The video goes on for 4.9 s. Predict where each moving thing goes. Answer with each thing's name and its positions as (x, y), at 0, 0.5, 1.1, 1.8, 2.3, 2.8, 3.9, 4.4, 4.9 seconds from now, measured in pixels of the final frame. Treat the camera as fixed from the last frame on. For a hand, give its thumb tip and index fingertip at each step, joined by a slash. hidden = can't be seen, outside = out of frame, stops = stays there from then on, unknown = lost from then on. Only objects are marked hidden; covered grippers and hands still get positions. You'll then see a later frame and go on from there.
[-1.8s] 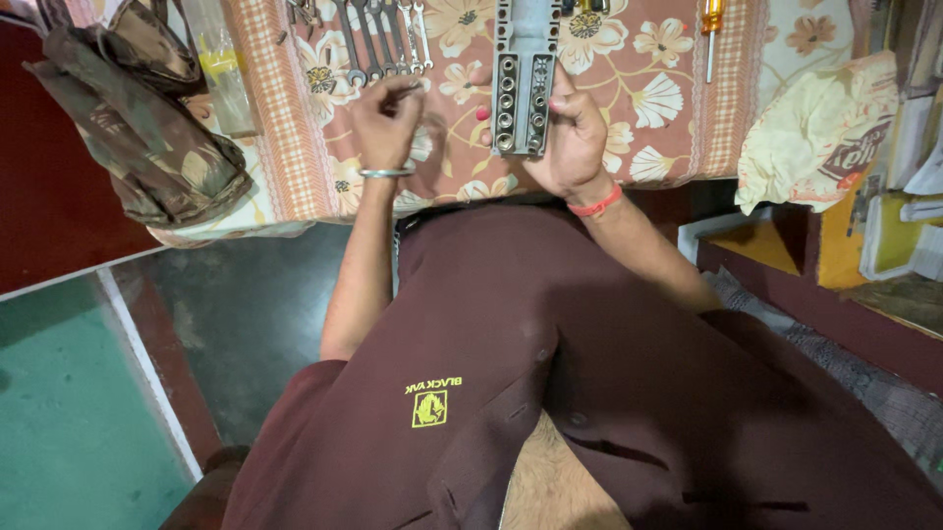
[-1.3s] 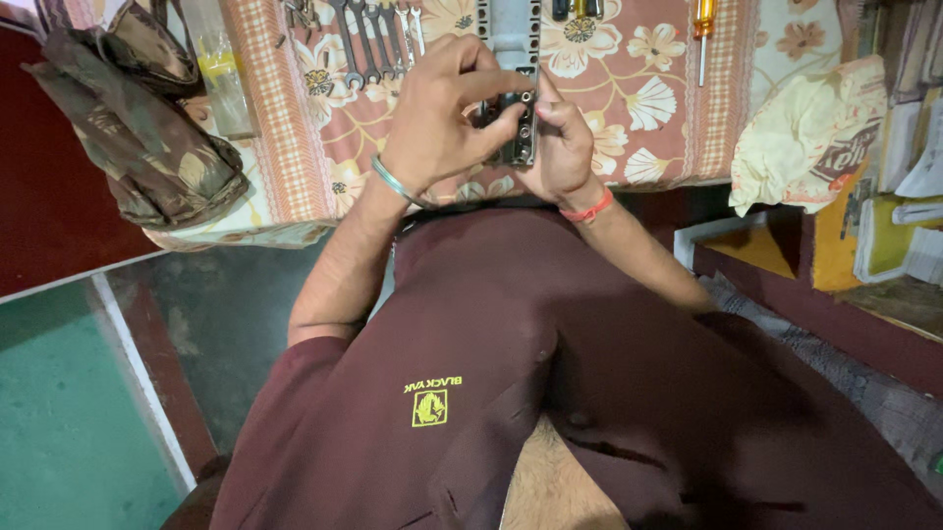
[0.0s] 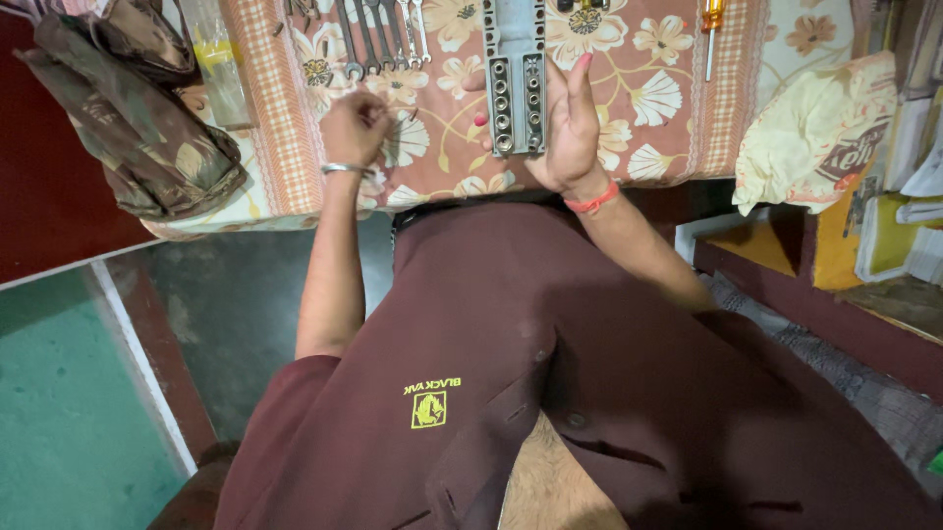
grey plastic socket and bit holder: (516, 41) (507, 44) (516, 41) (525, 31) (527, 29) (522, 30) (507, 43) (508, 44) (483, 53)
steel socket: hidden hidden hidden hidden hidden hidden (482, 69) (486, 65) (513, 110)
left hand: (390, 114)/(382, 105) (429, 95)/(424, 85) (424, 111)/(418, 110) (276, 34)/(275, 37) outside (450, 13)/outside (471, 87)/(471, 57) (496, 77)/(492, 51) (519, 131)/(511, 98)
right hand: (594, 57)/(498, 55) (587, 60)/(493, 50) (589, 53)/(506, 49) (596, 47)/(514, 41) (597, 44)/(512, 38) (594, 49)/(506, 38) (579, 59)/(498, 54) (580, 56)/(493, 57) (589, 34)/(473, 62)

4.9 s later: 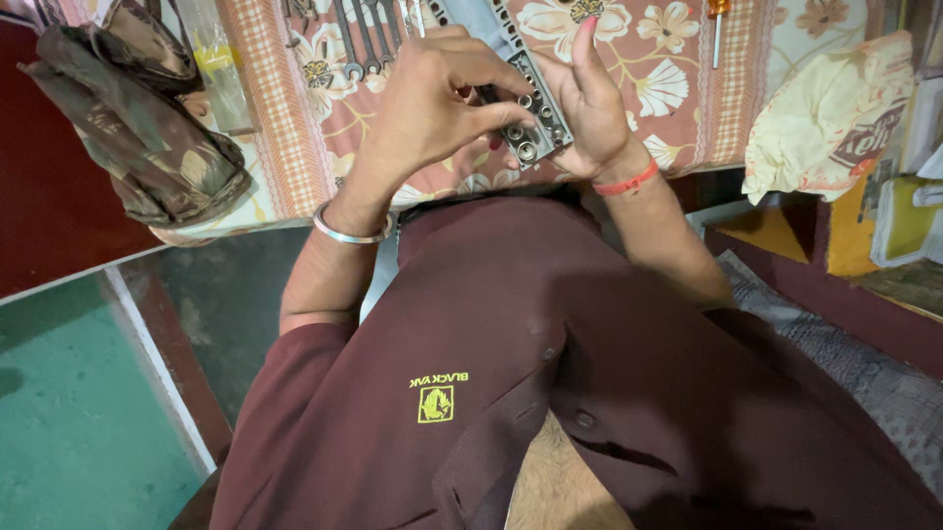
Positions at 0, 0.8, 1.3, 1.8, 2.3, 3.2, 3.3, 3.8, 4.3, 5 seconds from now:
grey plastic socket and bit holder: (492, 44) (503, 35) (501, 40) (502, 38) (529, 22) (520, 27) stops
small steel socket: (536, 78) (537, 79) (533, 79) (532, 74) (548, 44) (536, 48) (535, 48) (524, 56) (533, 48) (529, 49)
steel socket: (525, 102) (540, 118) (538, 123) (545, 125) (535, 116) (525, 124) (523, 119) stops
left hand: (531, 123)/(523, 89) (540, 133)/(536, 109) (540, 138)/(536, 110) (541, 136)/(547, 112) (475, 108)/(463, 89) (512, 133)/(518, 109) (517, 128)/(515, 106) (524, 125)/(499, 104) (534, 143)/(507, 108) (529, 126)/(518, 104)
right hand: (602, 20)/(482, 54) outside/(485, 37) outside/(481, 45) (601, 4)/(486, 31) (628, 13)/(508, 21) (605, 15)/(502, 24) (600, 20)/(498, 29) (581, 28)/(494, 34) (606, 18)/(491, 29) (603, 17)/(484, 39)

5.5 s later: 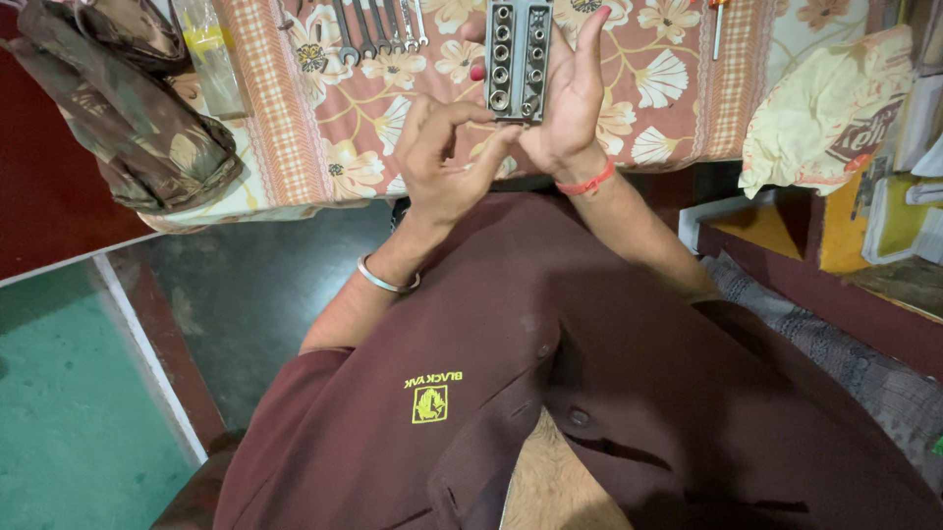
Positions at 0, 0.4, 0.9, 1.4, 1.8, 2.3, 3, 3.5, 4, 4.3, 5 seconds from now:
grey plastic socket and bit holder: (520, 18) (521, 20) (530, 23) (533, 24) (537, 24) (527, 25) (483, 36) (481, 78) (478, 59) (486, 48) (485, 49)
small steel socket: (538, 34) (540, 24) (549, 24) (553, 24) (557, 24) (546, 38) hidden hidden hidden hidden (514, 97)
steel socket: (529, 107) (530, 101) (537, 101) (542, 101) (545, 99) (537, 109) (523, 143) (529, 155) (532, 145) stops
small steel socket: hidden (423, 108) (444, 82) (460, 96) (472, 94) (456, 67) hidden hidden hidden hidden hidden
left hand: (513, 128)/(486, 110) (430, 115)/(441, 79) (382, 89)/(444, 36) (470, 101)/(447, 48) (480, 102)/(455, 42) (477, 73)/(479, 37) (496, 90)/(505, 76) (472, 82)/(491, 73) (478, 91)/(508, 72) (492, 81)/(516, 42) (492, 96)/(506, 81)
right hand: (615, 8)/(499, 11) outside/(505, 4) (625, 4)/(513, 6) (631, 1)/(519, 5) (631, 5)/(521, 7) (604, 11)/(516, 12) (519, 92)/(483, 74) (511, 113)/(476, 113) (511, 104)/(473, 71) (518, 94)/(485, 58) (568, 41)/(471, 54)

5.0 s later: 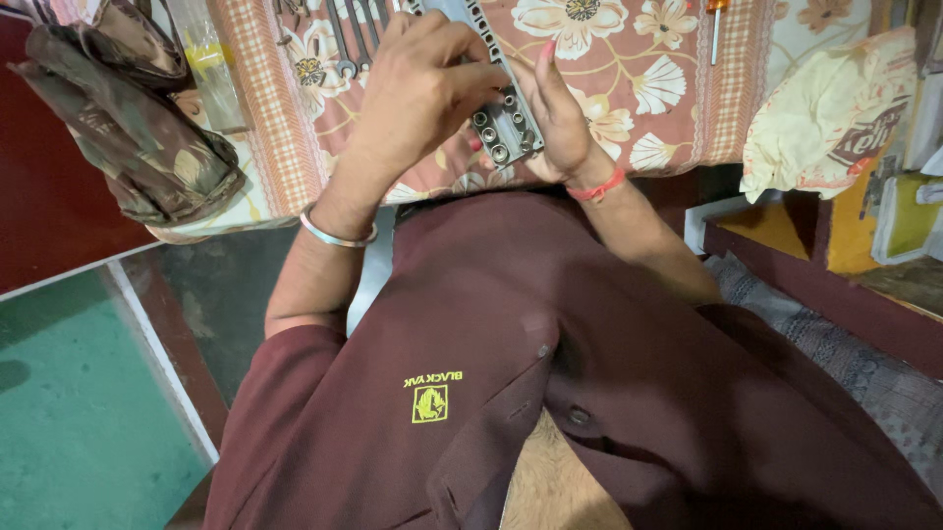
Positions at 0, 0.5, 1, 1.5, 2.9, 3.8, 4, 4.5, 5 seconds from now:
grey plastic socket and bit holder: (479, 56) (478, 93) (467, 60) (497, 24) (512, 24) stops
small steel socket: (508, 102) (501, 110) (497, 94) (516, 52) (535, 24) (538, 24) (537, 24) (538, 22) (532, 31)
steel socket: (528, 144) (524, 147) (523, 148) (514, 122) (516, 101) stops
small steel socket: hidden hidden (490, 79) (516, 33) (539, 7) (542, 6) (542, 7) (543, 4) (534, 14)
left hand: (486, 102)/(499, 87) (486, 108)/(483, 92) (469, 91)/(456, 35) (450, 105)/(436, 31) (533, 114)/(501, 93) (536, 113)/(505, 90) (536, 112)/(506, 88) (541, 114)/(506, 85) (414, 80)/(414, 45)
right hand: (560, 46)/(466, 61) (552, 53)/(460, 91) (554, 46)/(462, 69) (555, 24)/(483, 33) (585, 10)/outside (597, 9)/outside (596, 7)/outside (600, 5)/outside (573, 15)/(507, 9)

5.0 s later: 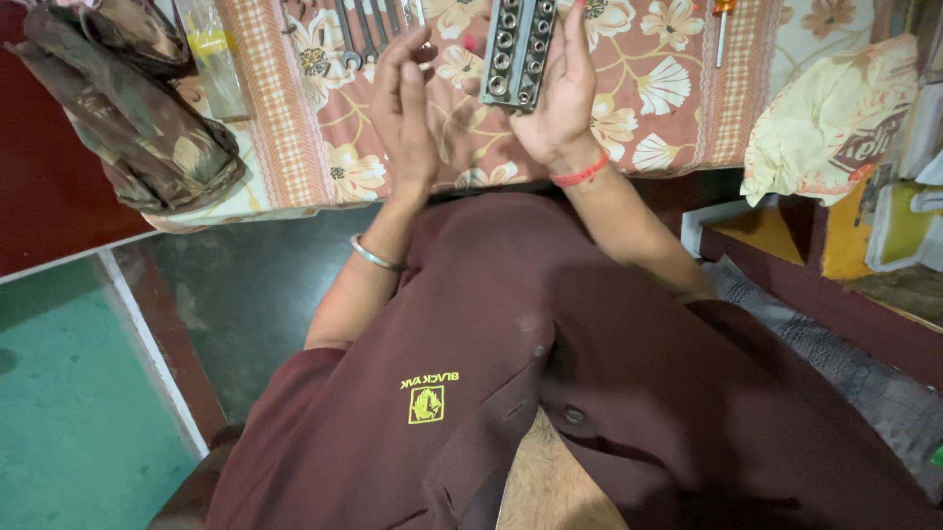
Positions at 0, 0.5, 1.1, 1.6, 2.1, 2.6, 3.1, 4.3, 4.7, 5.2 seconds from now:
grey plastic socket and bit holder: (525, 18) (512, 68) (521, 54) (524, 52) (512, 69) (499, 68) (499, 66) (519, 64) (526, 65) (514, 76)
small steel socket: (542, 25) (523, 89) (535, 83) (548, 91) (547, 110) (532, 115) (534, 112) (554, 98) (559, 102) (549, 113)
steel socket: (525, 97) (519, 131) (535, 133) (554, 151) (562, 180) (549, 187) (553, 185) (575, 167) (576, 169) (570, 179)
small steel socket: (545, 7) (523, 81) (534, 71) (546, 74) (542, 91) (527, 97) (527, 93) (547, 82) (553, 86) (542, 97)
small dark screwdriver bit: hidden (428, 101) hidden hidden (431, 65) (459, 103) (472, 102) hidden hidden hidden
left hand: (421, 71)/(422, 35) (484, 124)/(491, 113) (424, 105)/(422, 100) (293, 28)/(281, 23) (412, 85)/(408, 70) (444, 117)/(441, 100) (465, 114)/(466, 68) (276, 2)/outside (286, 4)/outside outside
right hand: (585, 10)/(518, 1) (533, 78)/(514, 77) (549, 65)/(515, 67) (562, 62)/(507, 65) (559, 73)/(496, 83) (549, 75)/(482, 99) (551, 74)/(494, 87) (564, 66)/(506, 82) (570, 69)/(507, 75) (554, 75)/(484, 85)

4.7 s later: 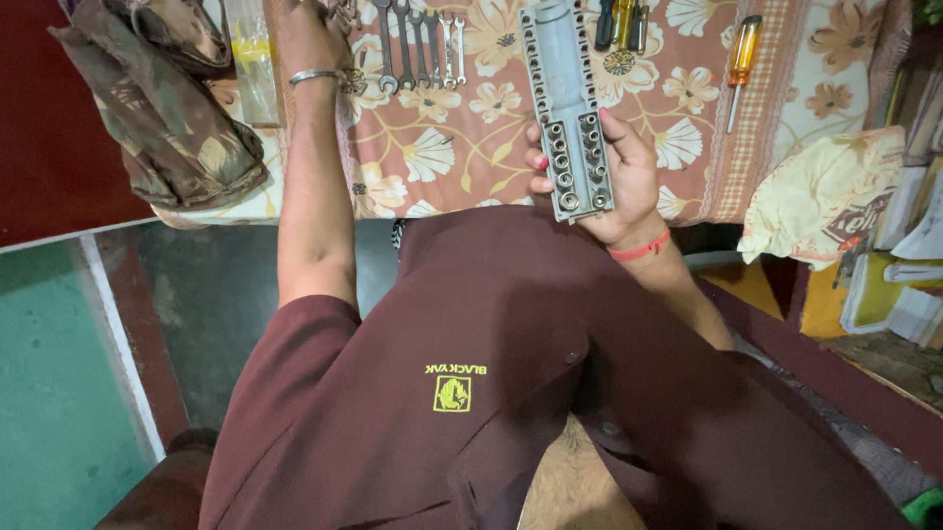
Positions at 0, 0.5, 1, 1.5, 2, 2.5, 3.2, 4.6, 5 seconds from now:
grey plastic socket and bit holder: (566, 100) (554, 109) (559, 105) (556, 115) (535, 125) (535, 130) (530, 125) (533, 112) (549, 92)
small steel socket: (591, 137) (581, 145) (589, 147) (585, 155) (565, 166) (562, 165) (555, 155) (564, 151) (576, 130)
steel socket: (600, 199) (593, 208) (603, 211) (602, 220) (583, 226) (577, 225) (572, 218) (577, 216) (584, 195)
small steel socket: (588, 122) (577, 130) (584, 129) (582, 138) (560, 149) (557, 148) (551, 139) (559, 135) (573, 114)
small dark screwdriver bit: hidden hidden (527, 99) (523, 110) (564, 131) (571, 134) hidden hidden hidden
left hand: (329, 15)/(323, 10) (397, 12)/(391, 1) (525, 110)/(521, 64) (515, 118)/(518, 90) (536, 136)/(549, 119) (550, 137)/(560, 124) (540, 124)/(553, 117) (461, 70)/(466, 54) (323, 52)/(320, 39)
right hand: (605, 109)/(548, 106) (590, 113)/(526, 113) (600, 114)/(543, 121) (597, 122)/(538, 130) (580, 132)/(530, 143) (578, 132)/(522, 146) (576, 124)/(526, 133) (590, 111)/(526, 119) (608, 87)/(536, 100)

